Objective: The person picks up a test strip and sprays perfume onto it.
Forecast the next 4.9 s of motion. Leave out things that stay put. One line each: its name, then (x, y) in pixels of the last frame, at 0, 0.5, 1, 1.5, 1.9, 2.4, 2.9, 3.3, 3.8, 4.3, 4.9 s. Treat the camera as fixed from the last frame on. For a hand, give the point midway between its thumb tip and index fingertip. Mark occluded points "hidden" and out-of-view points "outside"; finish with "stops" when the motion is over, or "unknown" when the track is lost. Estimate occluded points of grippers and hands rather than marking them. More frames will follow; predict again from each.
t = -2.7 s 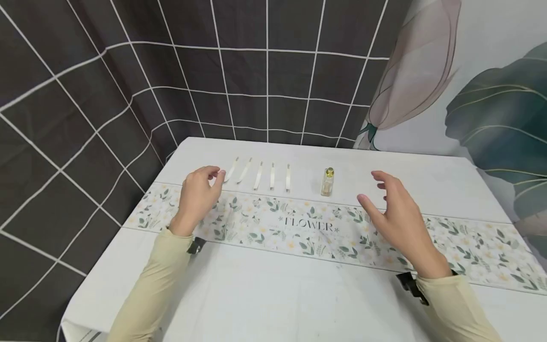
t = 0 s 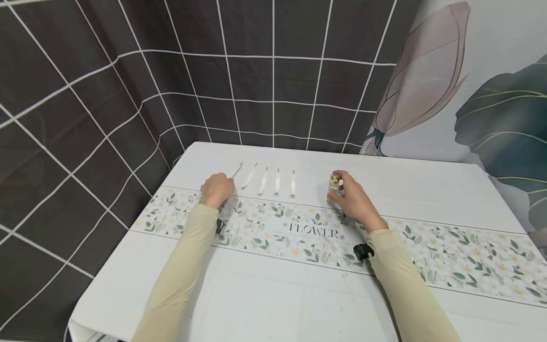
white paper test strip: (236, 172) (234, 170) (227, 161) (229, 151) (230, 146) (236, 140) (244, 137) (255, 142) (271, 151) (279, 157) (286, 162)
glass perfume bottle with gold sprayer: (334, 186) (334, 187) (337, 180) (341, 173) (351, 166) (357, 159) (365, 155) (364, 154) (363, 156) (358, 160) (357, 161)
left hand: (230, 183) (226, 181) (222, 175) (221, 168) (221, 163) (223, 160) (227, 162) (235, 167) (245, 178) (250, 185) (257, 190)
right hand: (336, 181) (335, 182) (339, 175) (344, 163) (356, 154) (357, 146) (362, 141) (361, 140) (358, 142) (353, 145) (351, 147)

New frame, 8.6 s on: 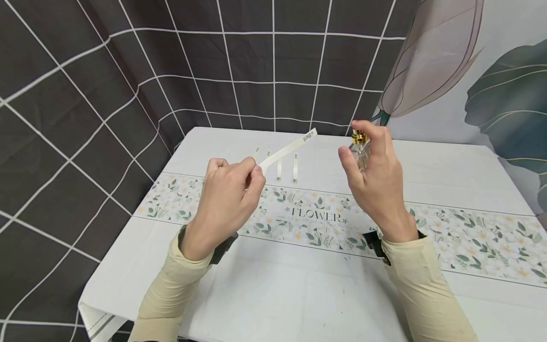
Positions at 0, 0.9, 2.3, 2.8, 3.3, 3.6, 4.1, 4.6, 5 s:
white paper test strip: (288, 149) (288, 149) (241, 96) (205, 87) (204, 83) (203, 87) (216, 104) (225, 120) (234, 137)
glass perfume bottle with gold sprayer: (360, 148) (362, 149) (365, 146) (366, 149) (359, 151) (353, 158) (353, 168) (351, 181) (345, 187)
left hand: (255, 179) (256, 179) (223, 131) (217, 130) (212, 118) (212, 118) (217, 124) (223, 136) (231, 149)
right hand: (354, 134) (356, 134) (364, 130) (364, 131) (358, 136) (351, 149) (352, 162) (349, 176) (342, 183)

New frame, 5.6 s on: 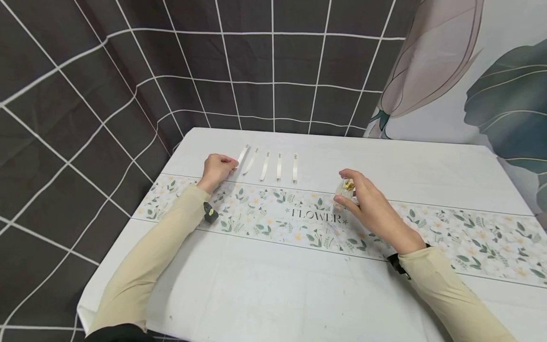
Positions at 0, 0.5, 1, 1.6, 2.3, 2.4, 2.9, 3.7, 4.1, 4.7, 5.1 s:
white paper test strip: (251, 161) (251, 161) (251, 161) (251, 161) (251, 161) (251, 161) (251, 157) (255, 156) (253, 144) (251, 125) (259, 121)
glass perfume bottle with gold sprayer: (345, 193) (346, 196) (345, 198) (346, 198) (345, 198) (345, 198) (344, 198) (345, 199) (347, 193) (364, 167) (377, 145)
left hand: (239, 163) (240, 169) (241, 172) (241, 171) (245, 169) (246, 168) (249, 169) (251, 171) (248, 163) (242, 147) (240, 141)
right hand: (343, 185) (344, 188) (343, 191) (344, 192) (341, 193) (341, 192) (341, 193) (343, 194) (349, 183) (368, 152) (378, 131)

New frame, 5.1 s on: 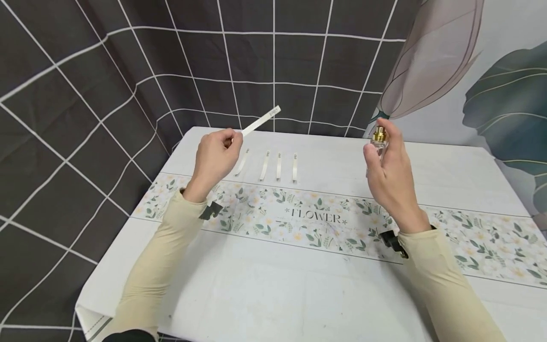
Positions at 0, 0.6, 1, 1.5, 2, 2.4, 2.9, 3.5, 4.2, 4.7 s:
white paper test strip: (261, 121) (267, 115) (270, 119) (273, 125) (277, 129) (281, 131) stops
glass perfume bottle with gold sprayer: (378, 145) (371, 136) (355, 129) (348, 136) (354, 137) stops
left hand: (241, 140) (243, 143) (242, 149) (244, 155) (247, 159) (249, 161) unknown
right hand: (379, 131) (366, 118) (349, 111) (343, 117) (349, 118) stops

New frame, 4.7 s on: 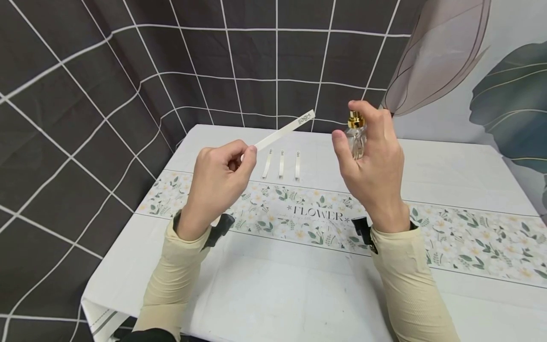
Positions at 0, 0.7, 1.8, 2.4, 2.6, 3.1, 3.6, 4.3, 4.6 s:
white paper test strip: (285, 130) (286, 130) (278, 125) (276, 122) (271, 116) (249, 102) (250, 105) (254, 132) (255, 142)
glass perfume bottle with gold sprayer: (356, 134) (359, 135) (362, 130) (365, 131) (368, 131) (373, 127) (370, 129) (365, 132) (360, 134)
left hand: (253, 159) (253, 160) (251, 152) (249, 141) (248, 139) (243, 134) (248, 133) (255, 148) (255, 153)
right hand: (350, 116) (353, 116) (361, 112) (366, 111) (368, 111) (373, 111) (371, 111) (366, 114) (361, 117)

